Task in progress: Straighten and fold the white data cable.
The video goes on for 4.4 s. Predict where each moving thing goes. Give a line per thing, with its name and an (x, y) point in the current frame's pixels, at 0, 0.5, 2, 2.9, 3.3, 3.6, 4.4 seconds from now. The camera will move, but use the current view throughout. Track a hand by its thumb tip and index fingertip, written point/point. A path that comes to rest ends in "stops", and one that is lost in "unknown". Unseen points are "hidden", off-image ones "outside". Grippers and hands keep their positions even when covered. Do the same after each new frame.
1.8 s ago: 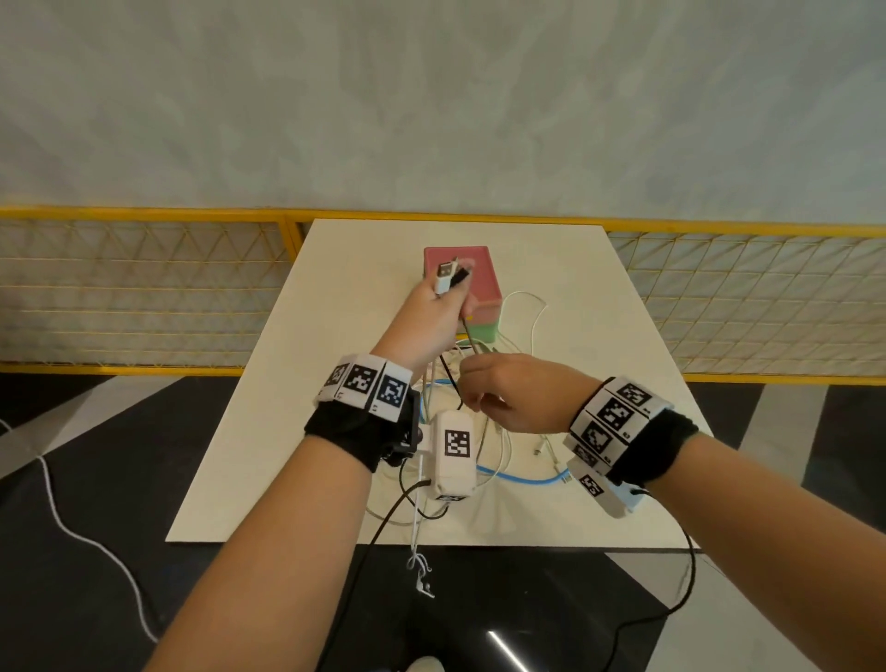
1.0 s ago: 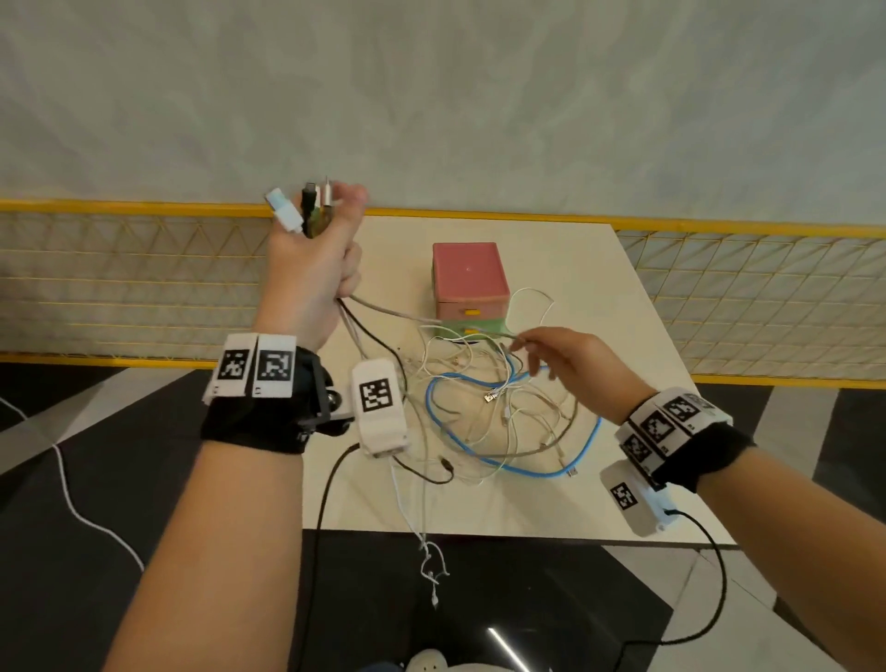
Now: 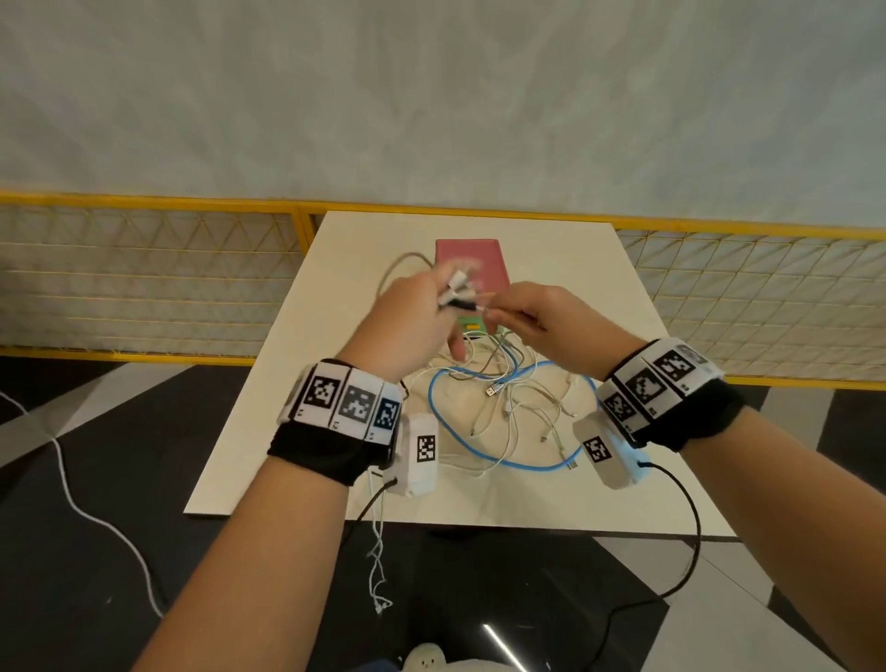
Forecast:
bundle of data cables: (458, 290) (446, 281) (426, 260) (513, 335) (546, 291) (447, 234) (562, 359)
gray data cable: (404, 259) (352, 221) (485, 315) (598, 635) outside (537, 420) hidden
left hand: (448, 307)/(487, 275) (439, 299)/(467, 263) (425, 264)/(451, 261) (555, 316)/(567, 398) (604, 260)/(617, 365) (509, 198)/(556, 314) (611, 361)/(606, 314)
right hand: (489, 311)/(489, 326) (493, 304)/(488, 322) (525, 289)/(505, 265) (568, 488)/(544, 462) (545, 415)/(539, 435) (543, 470)/(546, 492) (546, 410)/(551, 440)

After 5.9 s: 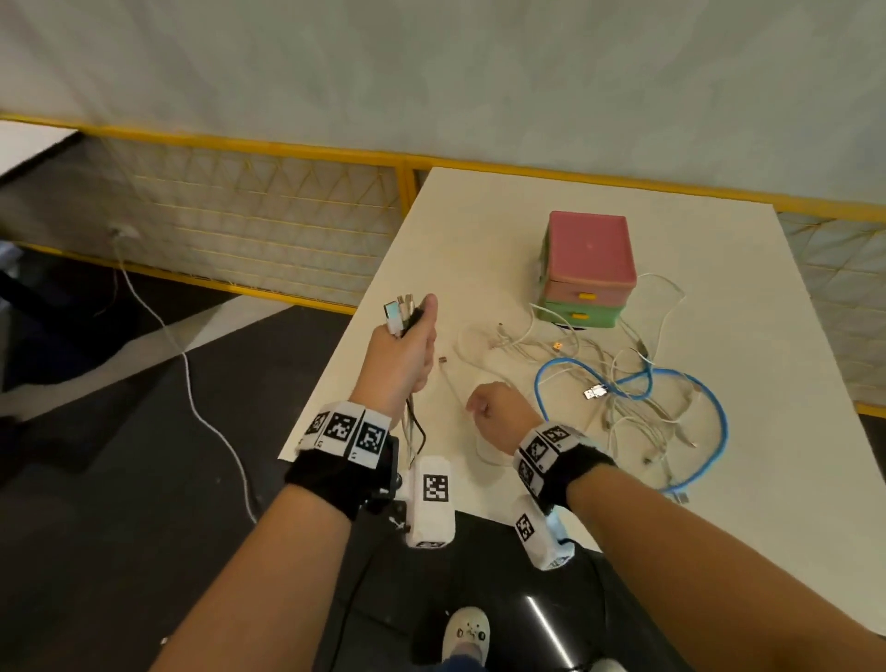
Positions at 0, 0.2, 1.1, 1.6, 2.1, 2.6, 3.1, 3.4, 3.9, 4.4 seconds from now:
bundle of data cables: (401, 317) (392, 319) (461, 309) (399, 281) (527, 290) (411, 259) (493, 269) (471, 264) (451, 257) (460, 244)
white data cable: (460, 388) (456, 388) (529, 363) (521, 371) (590, 294) (545, 269) (603, 268) (622, 302) (568, 255) (569, 244)
left hand: (432, 299)/(420, 340) (420, 300)/(408, 341) (481, 283)/(503, 313) (414, 242)/(459, 289) (575, 273)/(597, 261) (422, 260)/(443, 240) (492, 283)/(448, 181) (480, 279)/(480, 203) (450, 275)/(465, 235) (460, 267)/(487, 225)
right hand: (481, 411)/(469, 410) (466, 414)/(472, 400) (553, 383)/(546, 392) (577, 394)/(580, 425) (610, 285)/(596, 304) (665, 303)/(659, 332) (694, 244)/(690, 278) (678, 251)/(671, 268) (672, 281)/(654, 294) (661, 275)/(639, 290)

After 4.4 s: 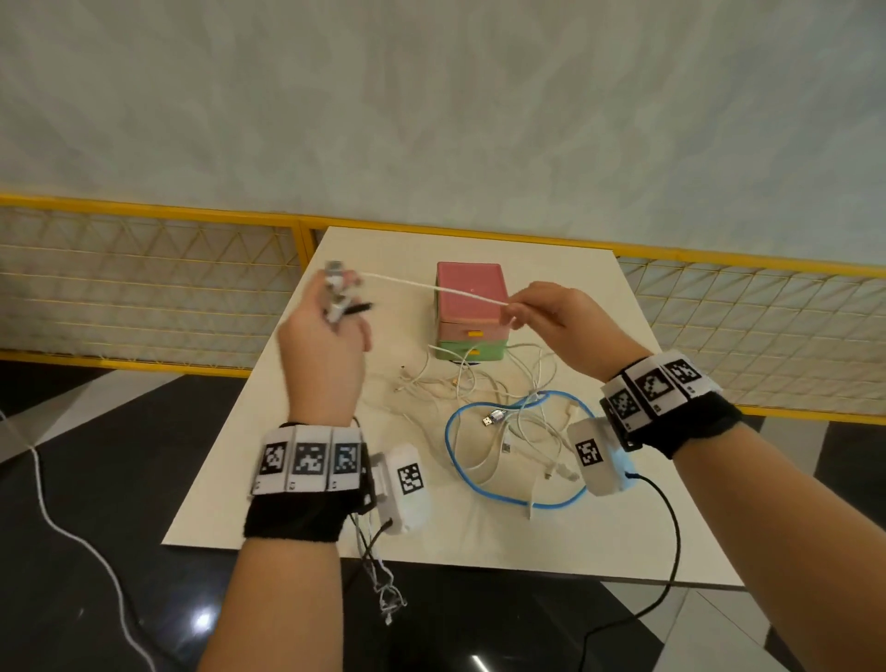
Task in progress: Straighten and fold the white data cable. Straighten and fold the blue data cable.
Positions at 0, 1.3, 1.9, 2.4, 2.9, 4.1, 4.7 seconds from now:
bundle of data cables: (341, 294) (356, 311) (446, 364) (444, 298) (416, 283) (475, 329) (520, 301)
blue data cable: (505, 457) (505, 457) (505, 457) (505, 457) (505, 457) (571, 386) (580, 369)
white data cable: (436, 288) (495, 267) (520, 557) (502, 426) (501, 458) hidden hidden
left hand: (343, 314)/(362, 275) (366, 338)/(395, 299) (500, 333)/(525, 428) (496, 273)/(543, 354) (513, 262)/(492, 301) (507, 304)/(527, 337) (553, 262)/(571, 311)
right hand: (513, 308)/(500, 322) (553, 356)/(549, 369) (542, 471)/(524, 460) (513, 466)/(511, 484) (526, 534)/(528, 541) (574, 365)/(559, 365) (572, 389)/(570, 423)

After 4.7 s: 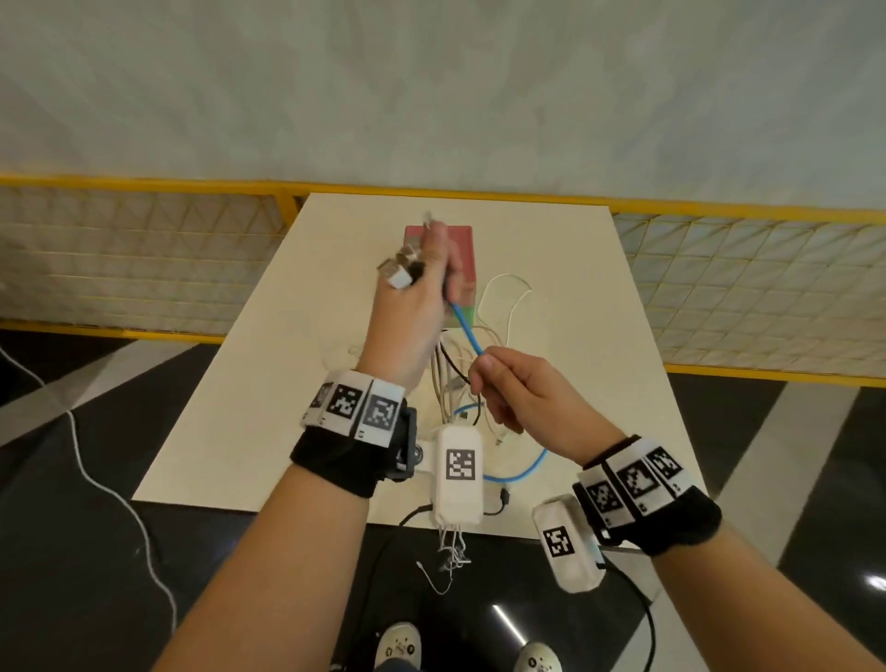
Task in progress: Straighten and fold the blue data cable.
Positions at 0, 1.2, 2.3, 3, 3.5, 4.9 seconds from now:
bundle of data cables: (404, 266) (343, 229) (417, 261) (344, 270) (399, 306) (453, 354)
blue data cable: (471, 337) (490, 285) (485, 264) (456, 478) (393, 482) (494, 652)
left hand: (440, 222)/(460, 274) (386, 191)/(397, 230) (438, 259)/(435, 194) (405, 228)/(424, 325) (477, 276)/(505, 375) (525, 335)/(497, 357)
right hand: (482, 356)/(477, 391) (521, 311)/(512, 337) (505, 277)/(493, 286) (469, 450)/(470, 438) (410, 455)/(404, 390) (461, 389)/(448, 425)

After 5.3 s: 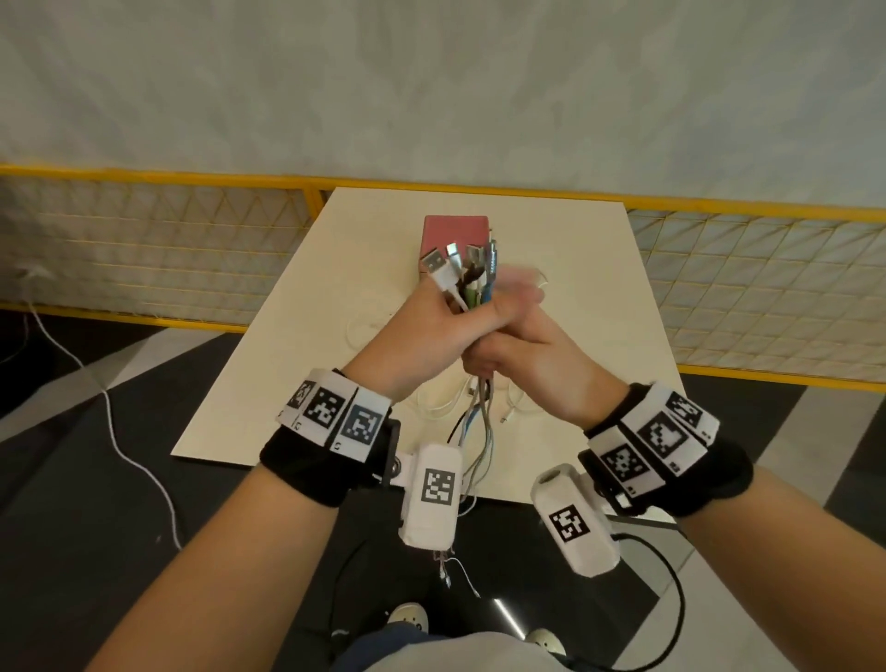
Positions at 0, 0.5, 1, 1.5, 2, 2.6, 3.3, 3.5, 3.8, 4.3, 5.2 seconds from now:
bundle of data cables: (462, 276) (335, 181) (359, 269) (366, 284) (438, 301) (447, 279) (330, 231) (423, 256) (354, 232) (430, 255) (379, 306)
blue data cable: (483, 409) (413, 348) (403, 372) (406, 384) (426, 495) (428, 482) (372, 338) (411, 371) (388, 356) (391, 472) (376, 424)
white data cable: hidden (534, 397) (508, 381) (493, 375) (496, 325) (477, 307) (474, 316) (471, 275) (457, 233) (480, 241) (438, 442)
left hand: (530, 289)/(525, 276) (386, 145)/(362, 223) (391, 240)/(385, 296) (392, 262)/(408, 308) (465, 277)/(492, 301) (471, 265)/(479, 298) (363, 193)/(410, 235) (455, 236)/(474, 231) (379, 209)/(401, 241) (437, 272)/(459, 252) (414, 290)/(441, 320)
right hand: (466, 341)/(470, 341) (437, 430)/(432, 428) (524, 401)/(515, 402) (505, 381)/(507, 379) (502, 292)/(499, 283) (480, 314)/(476, 334) (514, 301)/(517, 325) (485, 277)/(484, 285) (521, 251)/(521, 267) (507, 256)/(510, 269) (502, 480)/(533, 501)

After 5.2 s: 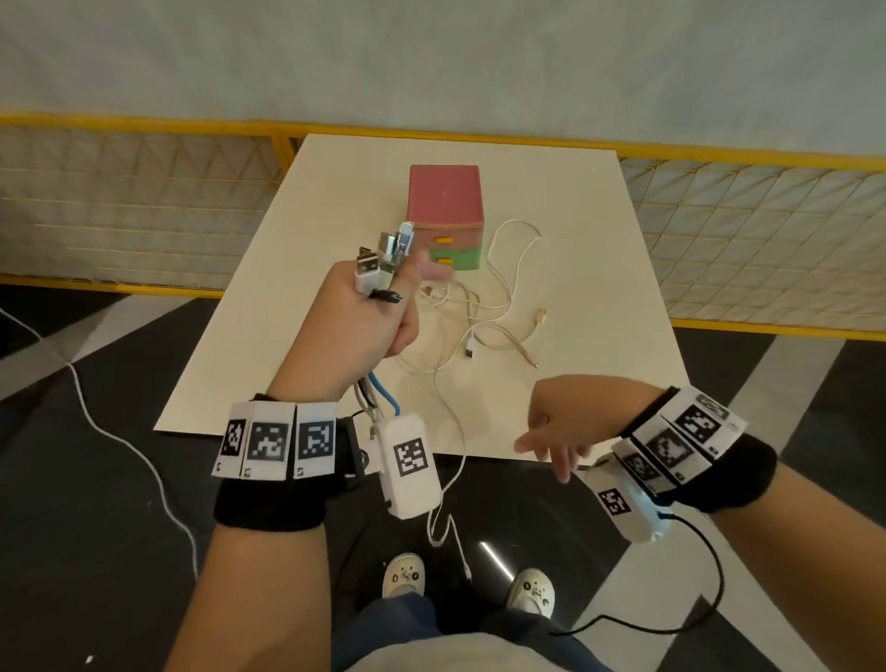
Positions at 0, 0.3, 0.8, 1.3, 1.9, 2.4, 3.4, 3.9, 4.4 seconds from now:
bundle of data cables: (382, 265) (395, 245) (366, 176) (429, 230) (412, 239) (270, 183) (379, 250) (416, 251) (275, 207)
blue data cable: (385, 394) (419, 370) (429, 327) (485, 444) (462, 418) (390, 323) (404, 359) (435, 376) (373, 325)
white data cable: (450, 409) (480, 414) (423, 337) hidden hidden hidden hidden hidden hidden
white data cable: (505, 339) (505, 339) (505, 339) (505, 339) (505, 339) (505, 339) (481, 283) (459, 269) (432, 293)
left hand: (421, 246)/(451, 279) (451, 219)/(487, 304) (409, 137)/(432, 238) (495, 233)/(478, 175) (451, 228)/(459, 290) (309, 141)/(314, 219) (403, 224)/(443, 251) (442, 233)/(456, 264) (329, 158)/(331, 225)
right hand: (511, 442)/(541, 461) (466, 345)/(464, 326) (436, 374)/(437, 388) (430, 296)/(430, 313) (416, 326)/(420, 330) (429, 404)/(405, 394) (478, 282)/(486, 262) (475, 293)/(477, 276) (494, 302)/(494, 326)

